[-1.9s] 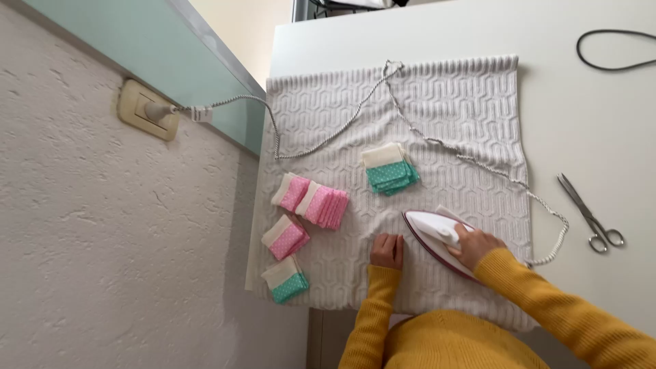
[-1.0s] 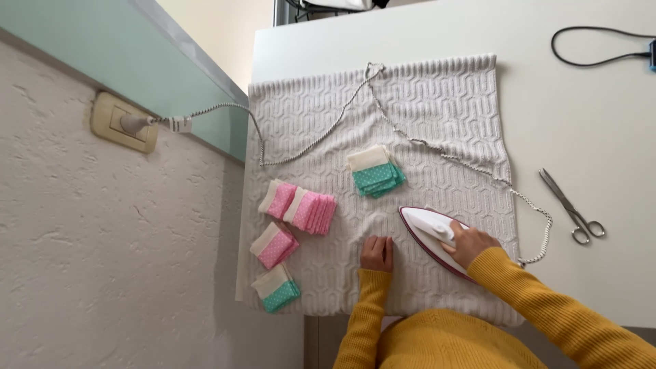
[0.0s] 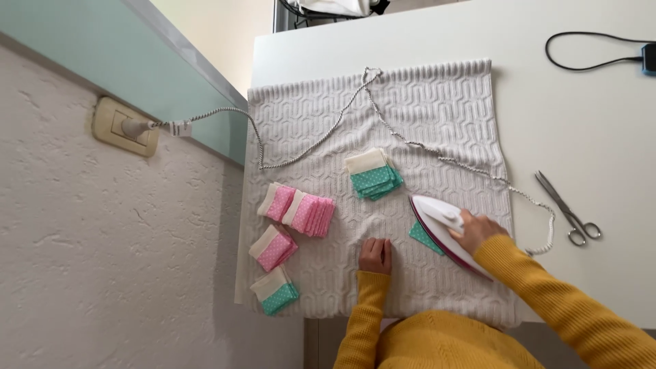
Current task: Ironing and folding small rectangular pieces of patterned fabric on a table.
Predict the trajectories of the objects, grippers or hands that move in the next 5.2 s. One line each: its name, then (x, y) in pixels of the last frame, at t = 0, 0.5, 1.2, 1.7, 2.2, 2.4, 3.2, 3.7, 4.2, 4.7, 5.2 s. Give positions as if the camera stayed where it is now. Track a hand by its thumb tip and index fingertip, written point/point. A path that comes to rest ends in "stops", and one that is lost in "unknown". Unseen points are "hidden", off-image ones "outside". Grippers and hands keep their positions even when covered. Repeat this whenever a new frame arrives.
white and magenta iron: (450, 232) (445, 229) (430, 233) (462, 230) (479, 216) (479, 219) (476, 241) (474, 231) (428, 230) (421, 232) (428, 239)
teal dotted and cream fabric piece: (428, 235) (428, 235) (428, 235) (428, 235) (455, 229) (451, 212) (447, 241) (425, 227) (408, 231) stops
left hand: (387, 240)/(385, 245) (387, 240)/(386, 245) (387, 239)/(386, 245) (417, 223)/(410, 220) (425, 213)/(418, 212) (426, 217)/(424, 216) (424, 227)/(415, 220) (400, 222)/(393, 218) (375, 240)/(368, 231) (374, 244)/(374, 235) (374, 243)/(379, 231)
right hand: (451, 231)/(461, 216) (450, 228)/(455, 217) (429, 239)/(440, 225) (465, 230)/(477, 221) (479, 212)/(494, 203) (478, 215)/(492, 205) (474, 244)/(490, 237) (472, 238)/(485, 230) (425, 233)/(437, 219) (420, 237)/(435, 225) (428, 243)/(438, 229)

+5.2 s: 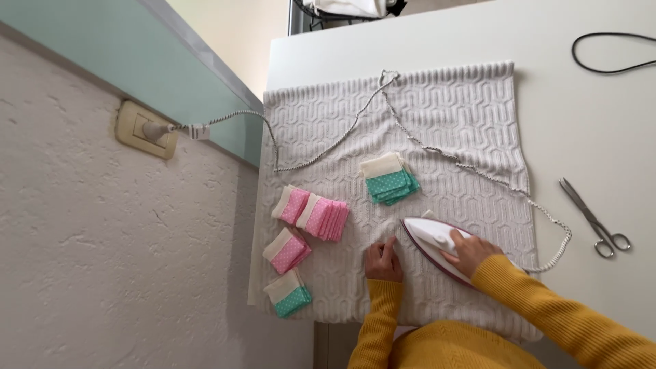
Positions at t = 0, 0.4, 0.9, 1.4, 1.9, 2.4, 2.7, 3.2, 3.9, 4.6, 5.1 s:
white and magenta iron: (443, 247) (440, 248) (438, 247) (448, 248) (455, 243) (443, 239) (443, 241) (442, 244) (455, 243) (503, 237) (488, 238)
teal dotted and cream fabric piece: (428, 217) (428, 217) (428, 217) (428, 217) (428, 217) (428, 217) (428, 217) (428, 217) (428, 217) (440, 229) (439, 235)
left hand: (388, 251)/(392, 238) (389, 253)/(392, 238) (389, 252)/(391, 238) (407, 256)/(408, 237) (411, 255)/(409, 234) (407, 252)/(403, 233) (405, 251)/(402, 233) (401, 250)/(400, 234) (406, 232)/(404, 220) (424, 214)/(419, 214) (453, 275)/(457, 270)
right hand: (443, 251)/(453, 237) (442, 256)/(452, 240) (441, 255)/(456, 242) (450, 253)/(463, 239) (455, 243)/(470, 231) (442, 243)/(455, 230) (443, 244)/(457, 232) (442, 248)/(454, 231) (456, 243)/(469, 229) (504, 235)/(518, 225) (489, 244)/(504, 234)

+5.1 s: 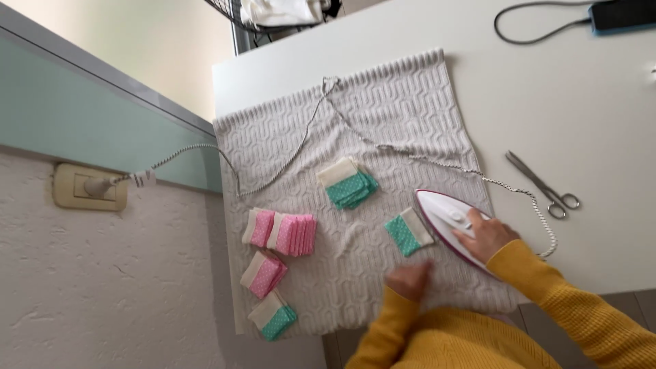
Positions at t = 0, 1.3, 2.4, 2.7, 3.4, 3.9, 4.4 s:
white and magenta iron: (454, 225) (416, 237) (467, 219) (470, 215) (483, 204) (482, 201) (479, 213)
teal dotted and cream fabric piece: (409, 232) hidden (413, 238) (349, 175) stops
teal dotted and cream fabric piece: (272, 315) (272, 315) (272, 315) (272, 315) (272, 315) (263, 329) (282, 315)
left hand: (428, 268)/(432, 262) (383, 254)/(381, 243) (407, 221)/(399, 218) (343, 182)/(341, 182) (341, 286)/(338, 284) (287, 324)/(276, 324) (286, 318)/(279, 311)
right hand: (456, 231)/(469, 218) (416, 241)/(431, 227) (465, 216)/(481, 206) (467, 215)/(483, 205) (479, 201)/(497, 192) (476, 195)/(494, 189) (476, 210)/(488, 197)

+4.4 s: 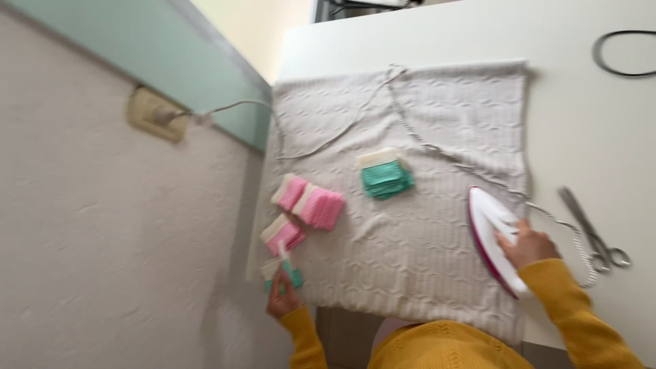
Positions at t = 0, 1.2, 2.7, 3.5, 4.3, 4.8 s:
white and magenta iron: (499, 238) (452, 245) (441, 251) (444, 247) (447, 230) (438, 236)
teal dotted and cream fabric piece: (287, 264) (413, 231) stops
left hand: (286, 273)/(281, 265) (404, 266)/(403, 251) (415, 274)/(392, 248) (417, 270)/(394, 245) (425, 259)/(410, 232) (397, 258)/(389, 234)
right hand: (497, 234)/(514, 226) (450, 249)/(465, 238) (439, 256)/(456, 244) (443, 249)/(458, 236) (446, 228)/(463, 221) (435, 236)/(450, 222)

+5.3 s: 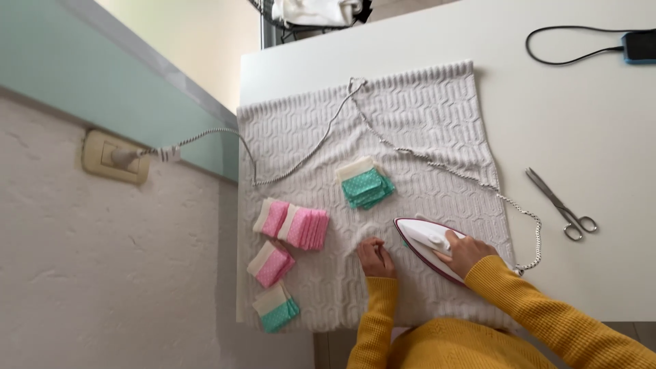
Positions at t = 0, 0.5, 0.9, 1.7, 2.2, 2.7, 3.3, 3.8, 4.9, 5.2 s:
white and magenta iron: (435, 246) (453, 235) (474, 212) (489, 226) (448, 230) (441, 232) (440, 239) (436, 239) (438, 234) (454, 230)
teal dotted and cream fabric piece: (412, 249) (412, 249) (435, 235) (430, 237) stops
left hand: (378, 248)/(380, 243) (407, 229)/(405, 228) (421, 226)/(409, 220) (466, 260)/(469, 240) (417, 250)/(414, 245) (412, 255)/(398, 233) (412, 255)/(398, 232) (412, 255)/(398, 231) (413, 253)/(398, 229) (383, 215)/(379, 198)
right hand: (436, 253)/(451, 239) (455, 237)/(470, 223) (472, 214)/(494, 206) (487, 226)/(509, 220) (446, 231)/(460, 223) (442, 238)/(456, 229) (443, 245)/(455, 232) (440, 244)/(452, 233) (443, 240)/(457, 231) (457, 230)/(472, 222)

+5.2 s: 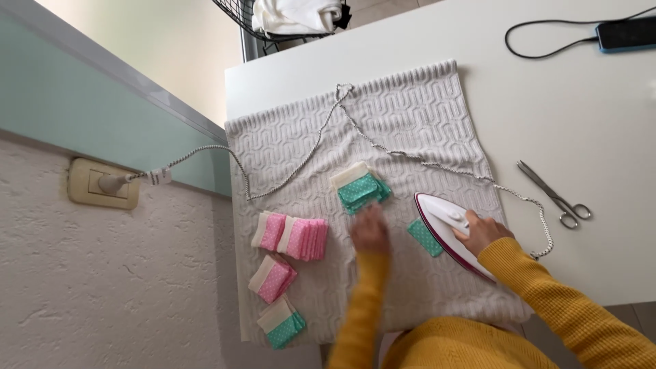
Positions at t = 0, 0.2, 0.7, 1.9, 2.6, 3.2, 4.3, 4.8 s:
white and magenta iron: (453, 231) (468, 244) (490, 222) (456, 238) (454, 233) (463, 232) (450, 231) (453, 230)
teal dotted and cream fabric piece: (356, 182) (368, 183) (367, 181) (416, 232) stops
left hand: (381, 222)/(375, 205) (362, 176)/(357, 160) (363, 170)/(362, 167) (419, 251)/(418, 238) (416, 252)/(415, 239) (414, 252)/(415, 232) stops
right hand: (456, 230)/(470, 221) (472, 242)/(483, 231) (490, 224)/(508, 215) (458, 248)/(470, 233) (458, 241)/(469, 227) (470, 237)/(475, 219) (457, 236)/(465, 221) (459, 236)/(468, 221)

